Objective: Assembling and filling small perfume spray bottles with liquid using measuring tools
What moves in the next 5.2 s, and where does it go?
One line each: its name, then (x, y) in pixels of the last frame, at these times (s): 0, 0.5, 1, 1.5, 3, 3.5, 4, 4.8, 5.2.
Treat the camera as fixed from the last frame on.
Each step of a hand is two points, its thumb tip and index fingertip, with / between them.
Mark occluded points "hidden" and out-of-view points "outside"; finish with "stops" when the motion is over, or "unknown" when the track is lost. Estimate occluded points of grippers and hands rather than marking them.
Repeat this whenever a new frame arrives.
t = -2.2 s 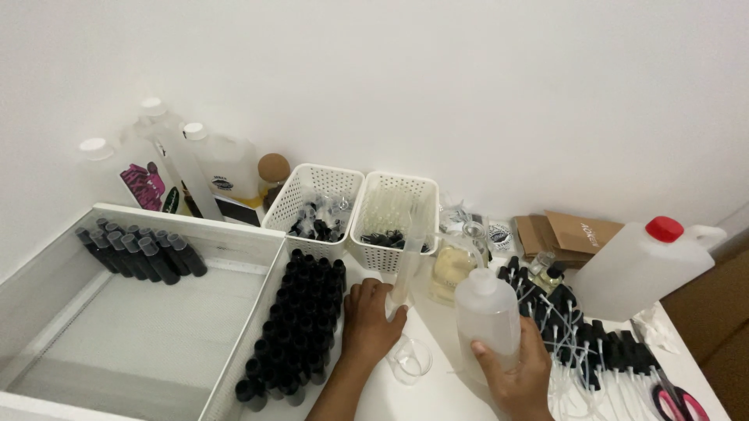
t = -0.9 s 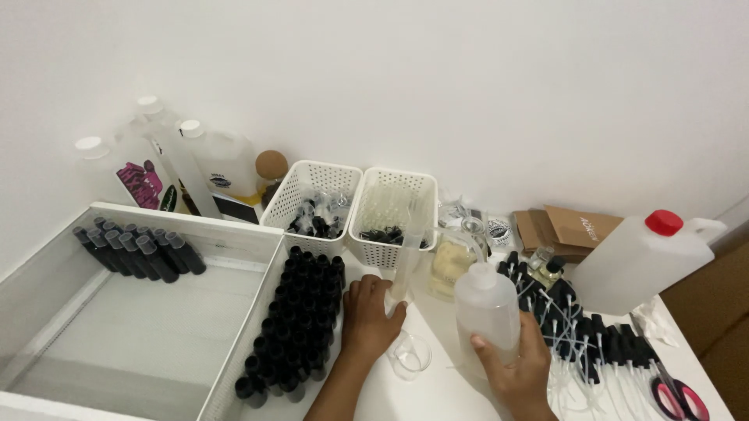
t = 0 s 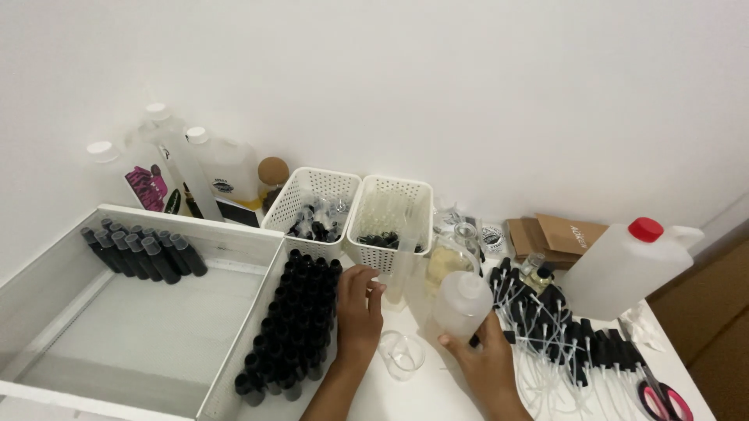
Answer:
translucent plastic squeeze bottle: (458, 311) (440, 312) stops
small glass beaker: (400, 354) (399, 354) (399, 281) (362, 230) (368, 224) (385, 231) stops
plastic graduated cylinder: (404, 256) (404, 256) (404, 256) (404, 256) (464, 211) (477, 214) (470, 212) (471, 199) (470, 198)
left hand: (378, 285)/(380, 276) (385, 258)/(376, 250) (400, 312)/(397, 283) (362, 249)/(350, 206) (366, 241)/(362, 214) (387, 252)/(375, 216) (391, 251)/(371, 214) (388, 253)/(373, 221) (389, 253)/(374, 220)
right hand: (441, 338)/(471, 301) (411, 379)/(411, 354) (408, 302)/(409, 288) (402, 260)/(409, 225) (456, 146)/(433, 148) (443, 175)/(428, 193) (409, 190)/(421, 201) (404, 194)/(423, 201) (402, 195)/(420, 202)

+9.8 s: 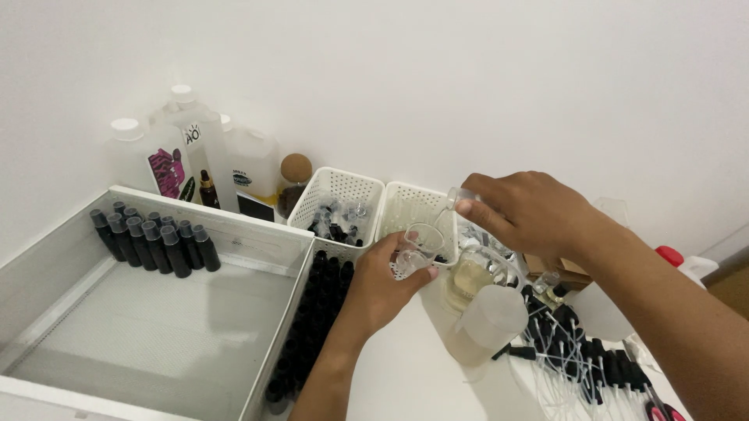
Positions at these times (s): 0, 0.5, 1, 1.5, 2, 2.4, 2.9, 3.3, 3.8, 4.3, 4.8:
small glass beaker: (418, 249) (419, 249) (419, 250) (423, 250) (422, 250) (420, 250) (411, 243) (386, 234) (384, 236) (384, 235) (432, 249)
plastic graduated cylinder: (531, 207) (533, 208) (532, 208) (532, 208) (524, 215) (519, 218) (498, 222) (447, 269) (426, 266) (429, 264) (439, 267)
left hand: (434, 271)/(416, 235) (435, 270)/(416, 236) (435, 272)/(416, 238) (437, 275)/(420, 238) (436, 272)/(418, 237) (433, 274)/(417, 236) (425, 268)/(406, 231) (407, 259)/(388, 225) (407, 260)/(387, 226) (408, 261)/(385, 228) (453, 276)/(434, 235)
right hand: (461, 202)/(473, 209) (463, 206)/(474, 211) (461, 206)/(474, 213) (459, 209)/(468, 214) (446, 220)/(455, 217) (439, 240)/(449, 224) (448, 200)/(463, 196) (436, 245)/(445, 227) (439, 262)/(436, 244) (445, 236)/(439, 222) (436, 265)/(448, 225)

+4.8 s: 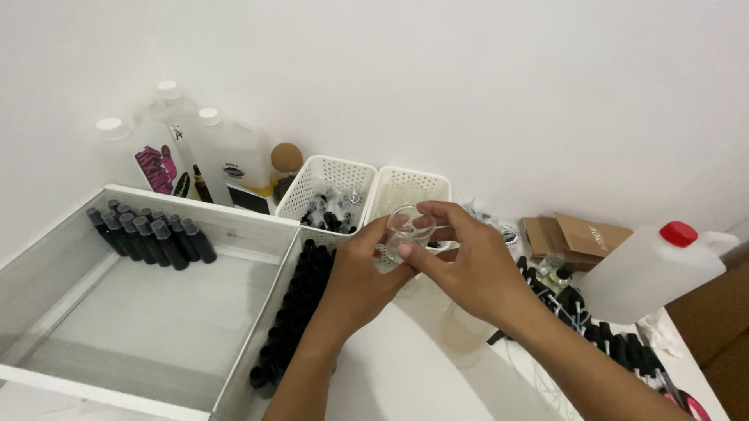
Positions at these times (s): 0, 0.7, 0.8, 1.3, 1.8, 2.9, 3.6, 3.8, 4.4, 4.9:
small glass beaker: (406, 234) (462, 238) (461, 240) (487, 222) (507, 187) (470, 198) (456, 195) (449, 177) (440, 179) (440, 178)
small black bottle: hidden (300, 370) (300, 366) (360, 319) (387, 212) (384, 207) (388, 208) (390, 210) (405, 214) (407, 215)
left hand: (428, 261)/(410, 220) (297, 379)/(294, 372) (305, 387)/(298, 373) (359, 327)/(344, 319) (399, 205)/(369, 184) (390, 213)/(381, 184) (391, 216)/(385, 189) (394, 217)/(389, 189) (409, 224)/(406, 194) (409, 224)/(408, 196)
right hand: (408, 251)/(423, 208) (456, 254)/(470, 221) (457, 253)/(470, 220) (483, 230)/(491, 205) (508, 191)/(522, 160) (462, 210)/(480, 183) (446, 209)/(464, 178) (437, 200)/(451, 157) (438, 200)/(434, 149) (436, 194)/(438, 149)

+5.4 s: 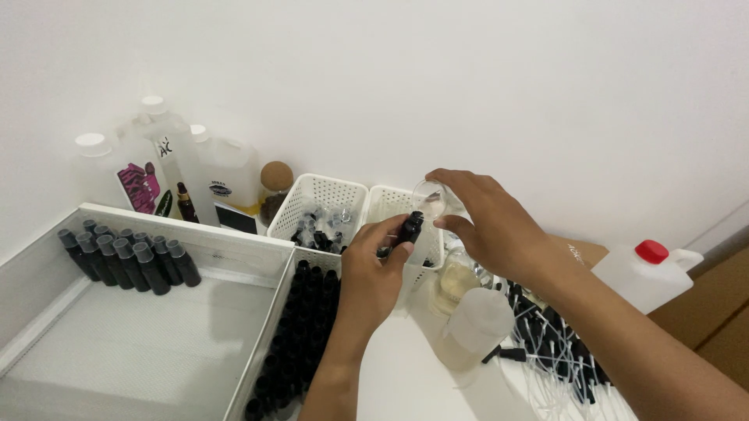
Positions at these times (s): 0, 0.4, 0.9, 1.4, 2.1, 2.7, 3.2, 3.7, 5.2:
small glass beaker: (438, 200) (436, 200) (435, 200) (433, 200) (429, 199) (427, 199) (425, 198) (421, 198) hidden
right hand: (441, 221)/(434, 175) (441, 221)/(433, 177) (438, 222)/(429, 179) (438, 219)/(426, 178) (435, 218)/(420, 176) (437, 219)/(419, 176) (435, 220)/(417, 176) (434, 218)/(413, 177) (442, 216)/(390, 194)

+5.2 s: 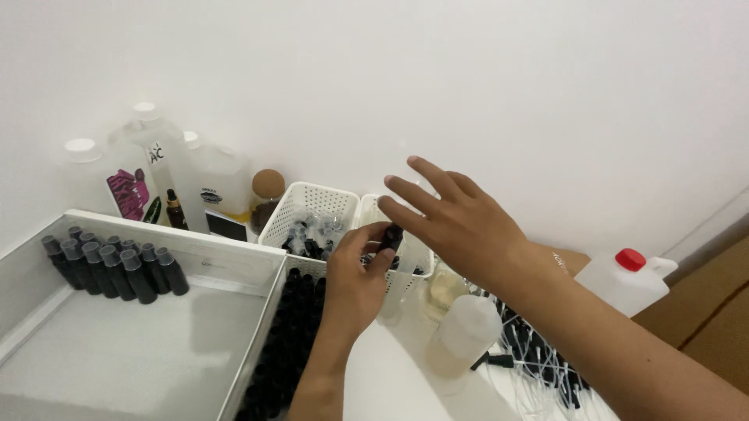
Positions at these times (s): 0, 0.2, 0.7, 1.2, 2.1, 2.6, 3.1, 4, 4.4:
small glass beaker: hidden hidden (437, 393) (458, 420) (440, 413) (440, 413) hidden hidden hidden
small black bottle: (387, 247) (390, 249) (380, 235) (377, 235) (373, 232) (372, 232) (381, 235) (395, 241) (394, 242)
black spray pump with dip tube: (501, 360) (501, 360) (501, 360) (501, 360) (497, 360) (623, 223) (496, 241) (434, 213) (427, 218)
left hand: (388, 250)/(387, 223) (391, 252)/(389, 227) (380, 244)/(375, 218) (378, 244)/(371, 218) (374, 242)/(370, 216) (374, 243)/(373, 215) (382, 246)/(383, 217) (399, 245)/(405, 221) (395, 246)/(398, 222)
right hand: (433, 224)/(384, 201) (433, 215)/(386, 202) outside/(423, 367) outside/(444, 407) (507, 367)/(489, 358) (625, 233)/(647, 206) (507, 250)/(500, 242) (440, 221)/(430, 206) (419, 222)/(418, 229)

